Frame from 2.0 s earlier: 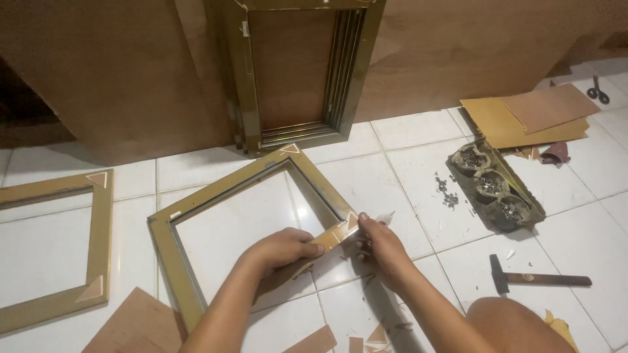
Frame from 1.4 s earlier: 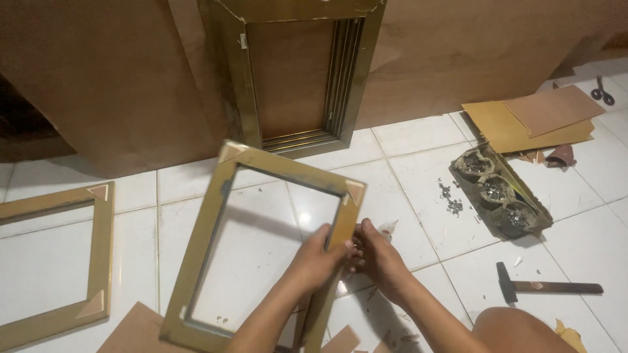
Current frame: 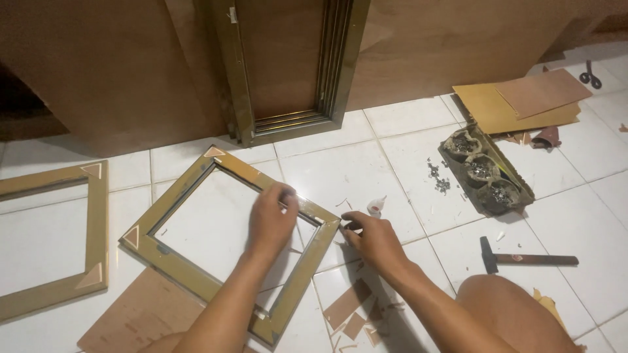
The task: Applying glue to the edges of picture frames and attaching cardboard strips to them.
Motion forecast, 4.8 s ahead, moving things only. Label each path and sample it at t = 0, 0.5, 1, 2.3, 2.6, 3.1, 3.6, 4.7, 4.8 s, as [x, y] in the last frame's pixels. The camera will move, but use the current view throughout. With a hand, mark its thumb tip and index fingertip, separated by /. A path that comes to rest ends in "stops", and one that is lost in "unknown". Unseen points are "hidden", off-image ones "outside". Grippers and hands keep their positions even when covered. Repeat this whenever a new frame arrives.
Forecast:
small white glue bottle: [376, 207] [376, 207] [376, 207] [376, 207] [376, 207] [369, 218] [353, 232] stops
small brown cardboard triangle: hidden hidden [373, 272] [330, 220] [333, 221] [324, 214] [318, 210] stops
left hand: [292, 199]/[293, 195] [339, 316]/[339, 300] [343, 290]/[342, 287] [331, 228]/[326, 214] [326, 218]/[325, 208] [327, 223]/[323, 208] [320, 218]/[315, 200] stops
right hand: [346, 234]/[344, 216] [378, 307]/[377, 310] [377, 270]/[364, 260] [341, 219]/[339, 219] [382, 250]/[378, 243] [359, 225]/[357, 225] [343, 233]/[350, 247] [340, 231]/[354, 250] [340, 231]/[359, 249]

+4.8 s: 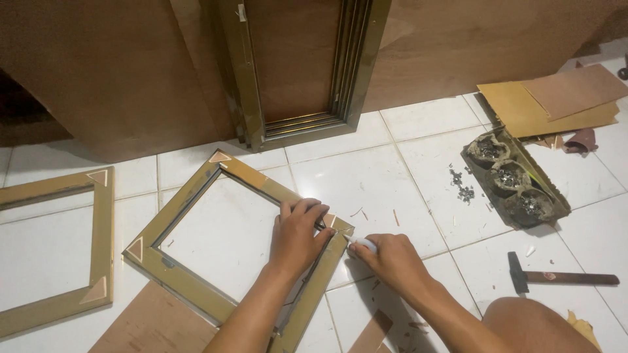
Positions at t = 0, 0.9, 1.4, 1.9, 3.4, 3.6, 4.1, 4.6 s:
small white glue bottle: [364, 245] [369, 238] [365, 236] [366, 235] [394, 218] [392, 220] [373, 257] [368, 255]
small brown cardboard triangle: [330, 220] [325, 216] [317, 203] [321, 204] [344, 230] stops
left hand: [331, 230]/[327, 210] [328, 226]/[322, 208] [321, 215]/[313, 193] [325, 218]/[318, 194] [338, 238]/[339, 232] [335, 239]/[337, 233] [326, 235]/[343, 234] [318, 234]/[343, 234]
right hand: [353, 245]/[374, 266] [358, 237]/[384, 258] [359, 236]/[370, 254] [360, 232]/[367, 249] [389, 210]/[389, 218] [388, 215]/[388, 224] [365, 254]/[386, 275] [361, 253]/[386, 269]

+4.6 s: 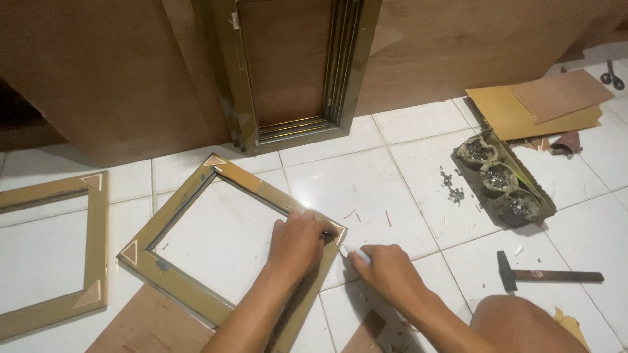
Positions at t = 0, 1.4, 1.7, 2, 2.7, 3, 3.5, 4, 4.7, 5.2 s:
small white glue bottle: [360, 256] [356, 227] [368, 223] [384, 211] stops
small brown cardboard triangle: [338, 231] [336, 231] [338, 230] [338, 231] [337, 230] [338, 230] [337, 229] [296, 164] stops
left hand: [312, 235]/[336, 236] [318, 243]/[332, 230] [319, 243]/[332, 231] [320, 242]/[332, 230] [311, 242]/[336, 237] [310, 245]/[337, 245] [307, 247]/[340, 241] [325, 282]/[307, 261] [311, 202]/[300, 224] [317, 279]/[312, 256]
right hand: [354, 254]/[379, 269] [358, 235]/[359, 228] [363, 226]/[363, 223] [380, 218]/[383, 204] [344, 261]/[338, 241] [338, 264]/[339, 246] [352, 245]/[374, 269] [355, 243]/[353, 247] [326, 268]/[323, 263] [360, 268]/[382, 287]

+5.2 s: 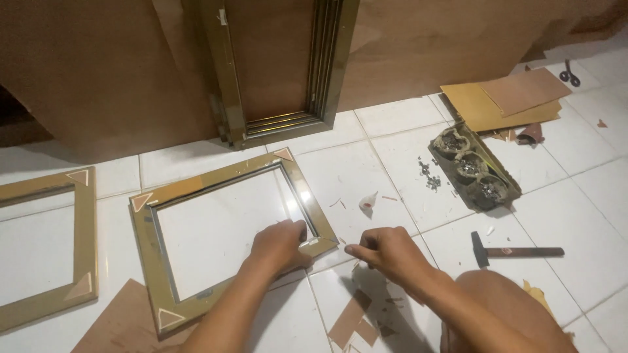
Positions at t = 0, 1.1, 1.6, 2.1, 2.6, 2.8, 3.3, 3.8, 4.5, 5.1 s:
small white glue bottle: [368, 203] [368, 203] [368, 203] [368, 203] [368, 203] [368, 203] [368, 203] [356, 243] [353, 245] [349, 245]
small brown cardboard triangle: hidden [348, 272] [334, 244] [331, 240] [327, 240] [327, 242] [322, 226] hidden hidden hidden
left hand: [306, 264]/[300, 243] [356, 281]/[346, 263] [331, 240]/[331, 227] [329, 235]/[325, 225] [325, 249]/[330, 230] [327, 250]/[331, 233] [329, 235]/[328, 221] [314, 238]/[303, 238] [306, 241]/[304, 234] [308, 239]/[303, 233]
right hand: [346, 250]/[367, 266] [353, 283]/[352, 273] [344, 244]/[339, 242] [339, 237]/[339, 231] [333, 240]/[335, 234] [336, 242]/[337, 235] [361, 212]/[386, 184] [346, 248]/[354, 259] [343, 250]/[362, 265] [340, 249]/[358, 265]

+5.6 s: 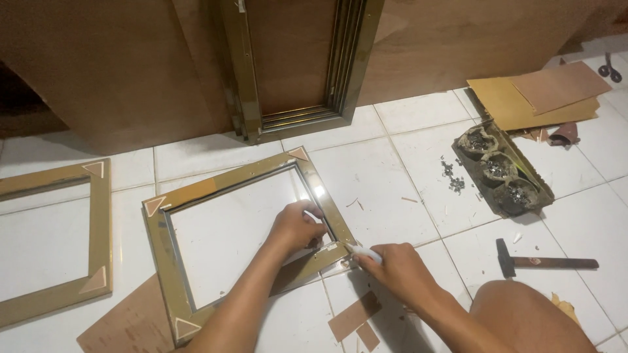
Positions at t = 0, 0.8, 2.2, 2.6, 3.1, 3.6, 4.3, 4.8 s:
small white glue bottle: [366, 253] [362, 255] [395, 213] stops
small brown cardboard triangle: [313, 216] [318, 212] [345, 231] [349, 239] stops
left hand: [321, 230]/[321, 222] [328, 218]/[313, 217] [342, 237]/[340, 222] [336, 231]/[337, 217] [341, 255]/[343, 233] [342, 254]/[344, 232] [337, 248]/[342, 237] [331, 259]/[332, 254]
right hand: [356, 257]/[378, 277] [351, 260]/[376, 279] [381, 228]/[393, 223] [356, 244]/[364, 235] [355, 245]/[355, 237] [351, 247]/[351, 234] [353, 253]/[353, 251] [390, 234]/[386, 225]

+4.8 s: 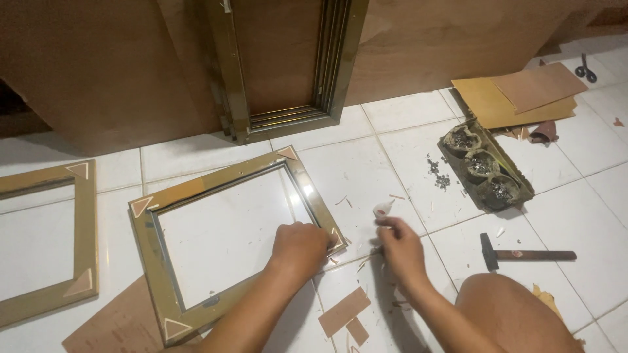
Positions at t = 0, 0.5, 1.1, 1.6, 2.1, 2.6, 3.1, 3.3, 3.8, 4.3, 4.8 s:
small white glue bottle: [382, 210] [369, 235] [360, 246] [363, 250] [352, 260] [357, 255] [383, 212] stops
left hand: [320, 257]/[321, 252] [319, 257]/[320, 252] [309, 250]/[324, 261] [312, 247]/[321, 259] [325, 240]/[330, 243] [325, 242]/[330, 241] [327, 243]/[332, 239] [327, 243]/[331, 239] [327, 243]/[330, 236] [328, 247]/[314, 244] [332, 249]/[314, 239]
right hand: [377, 231]/[374, 222] [359, 246]/[362, 238] [354, 251]/[374, 262] [354, 253]/[377, 271] [343, 265]/[363, 278] [350, 260]/[366, 273] [376, 220]/[379, 206] [380, 222]/[394, 202] [335, 238]/[340, 228] [337, 239]/[343, 234] [335, 239]/[341, 235]

